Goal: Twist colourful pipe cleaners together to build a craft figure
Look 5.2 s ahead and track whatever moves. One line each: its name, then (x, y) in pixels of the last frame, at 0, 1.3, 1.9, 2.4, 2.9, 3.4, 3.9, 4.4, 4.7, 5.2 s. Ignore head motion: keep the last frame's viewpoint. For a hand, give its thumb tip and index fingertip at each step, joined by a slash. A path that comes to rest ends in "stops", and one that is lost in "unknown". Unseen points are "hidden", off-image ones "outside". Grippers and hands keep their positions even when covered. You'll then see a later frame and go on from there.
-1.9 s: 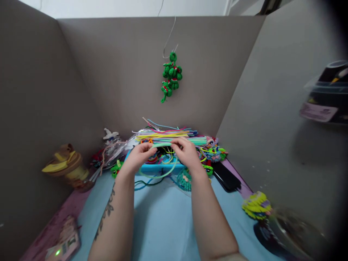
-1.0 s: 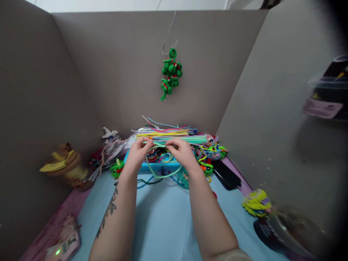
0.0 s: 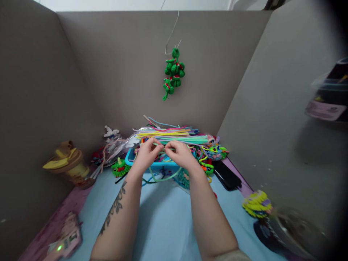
light green pipe cleaner loop: (164, 148) (169, 143) (166, 143) (169, 145) (171, 149) (170, 145) (167, 145) (168, 147) stops
left hand: (163, 146)/(161, 146) (163, 146)/(163, 142) (162, 145)/(162, 145) (170, 152)/(173, 145) (170, 149)/(169, 150) (166, 147)/(167, 148) (163, 146)/(163, 148) (166, 147)/(164, 152) (165, 148)/(164, 152) (165, 150)/(168, 149)
right hand: (168, 149)/(166, 153) (175, 138)/(177, 139) (169, 144)/(171, 148) (174, 150)/(175, 154) (175, 149)/(174, 152) (176, 145)/(173, 144) (169, 145)/(169, 148) (172, 146)/(169, 149) (171, 150)/(173, 152) (168, 147)/(169, 149)

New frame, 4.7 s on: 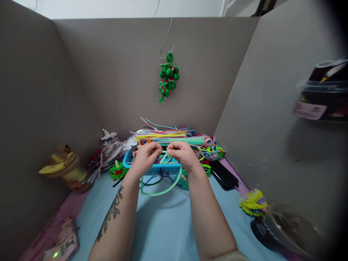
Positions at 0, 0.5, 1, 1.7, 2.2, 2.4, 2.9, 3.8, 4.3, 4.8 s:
light green pipe cleaner loop: (164, 152) (163, 150) (161, 149) (165, 148) (164, 151) (165, 147) (166, 150) (167, 146) (168, 149) (171, 146)
left hand: (161, 150)/(161, 154) (161, 152)/(164, 151) (163, 147)/(159, 154) (161, 148)/(164, 148) (166, 151)/(165, 154) (165, 150)/(166, 147) (163, 147)/(161, 156) (162, 151)/(166, 145) (169, 150)/(167, 153) (165, 152)/(170, 148)
right hand: (168, 151)/(169, 153) (164, 149)/(165, 151) (166, 148)/(161, 151) (169, 146)/(167, 150) (170, 147)/(169, 150) (171, 145)/(171, 148) (172, 146)/(169, 149) (172, 145)/(172, 150) (176, 144)/(173, 147) (176, 145)/(176, 147)

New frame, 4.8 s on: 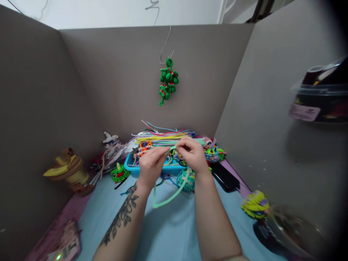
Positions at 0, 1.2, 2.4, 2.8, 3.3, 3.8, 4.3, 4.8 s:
light green pipe cleaner loop: (172, 148) (171, 150) (170, 150) (170, 148) (169, 149) (167, 143) (163, 161) (157, 140)
left hand: (166, 153)/(171, 150) (167, 153)/(166, 149) (168, 155)/(165, 157) (167, 152)/(165, 152) (162, 150)/(163, 153) (159, 145)/(157, 153) (137, 141)/(135, 139) (148, 142)/(147, 141)
right hand: (177, 146)/(176, 149) (177, 148)/(177, 153) (180, 144)/(176, 147) (179, 145)/(177, 149) (177, 147)/(174, 151) (175, 146)/(174, 139) (189, 141)/(189, 138) (169, 151)/(168, 143)

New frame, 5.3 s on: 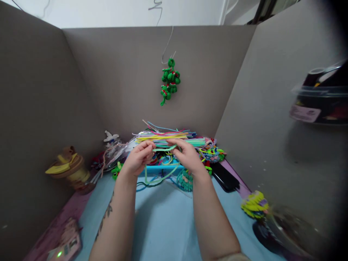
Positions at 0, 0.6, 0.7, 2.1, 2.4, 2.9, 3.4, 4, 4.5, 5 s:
light green pipe cleaner loop: (164, 149) (168, 151) (168, 151) (169, 153) (171, 149) (169, 153) (170, 149) (166, 147) (163, 150) (163, 207)
left hand: (154, 146)/(154, 148) (166, 155)/(168, 152) (165, 155)/(169, 153) (171, 156)/(169, 158) (170, 151)/(169, 151) (169, 150)/(165, 158) (168, 152)/(168, 151) (160, 148)/(163, 149) (157, 150)/(159, 154) (158, 205)/(158, 212)
right hand: (174, 149)/(165, 141) (170, 150)/(169, 155) (170, 150)/(169, 155) (174, 151)/(171, 156) (174, 148)/(174, 154) (174, 151)/(171, 156) (172, 149)/(172, 154) (171, 148)/(170, 147) (169, 149)/(168, 152) (169, 204)/(168, 208)

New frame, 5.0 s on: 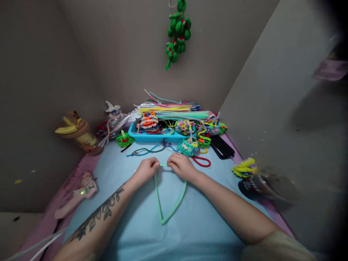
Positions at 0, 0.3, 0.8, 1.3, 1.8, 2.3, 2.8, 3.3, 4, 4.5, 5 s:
light green pipe cleaner loop: (164, 165) (164, 166) (165, 171) (165, 169) (165, 167) (166, 173) (165, 172) (163, 175) (163, 166) stops
left hand: (159, 164)/(159, 169) (159, 165)/(158, 170) (162, 171)/(158, 177) (163, 169)/(162, 174) (162, 169)/(159, 173) (159, 170)/(158, 175) (160, 171)/(159, 176) (160, 174)/(159, 178) (156, 166)/(155, 170) (154, 163)/(152, 167) (160, 165)/(155, 172)
right hand: (169, 164)/(168, 167) (169, 163)/(168, 165) (171, 167)/(169, 171) (167, 169)/(167, 171) (167, 168)/(166, 169) (171, 172)/(172, 178) (171, 170)/(167, 173) (172, 171)/(165, 175) (171, 165)/(168, 166) (173, 163)/(171, 164) (169, 165)/(167, 163)

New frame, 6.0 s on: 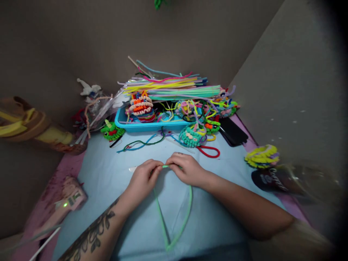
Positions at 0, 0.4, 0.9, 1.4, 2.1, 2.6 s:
light green pipe cleaner loop: (165, 166) (165, 168) (166, 170) (168, 170) (166, 169) (166, 159)
left hand: (162, 167)/(165, 168) (164, 168)/(165, 173) (165, 170)/(164, 176) (164, 171)/(166, 174) (163, 170)/(164, 172) (162, 163)/(165, 164)
right hand: (171, 166)/(165, 167) (169, 166)/(167, 169) (167, 169)/(167, 170) (166, 166)/(170, 170) (169, 166)/(167, 171) (173, 155)/(174, 159)

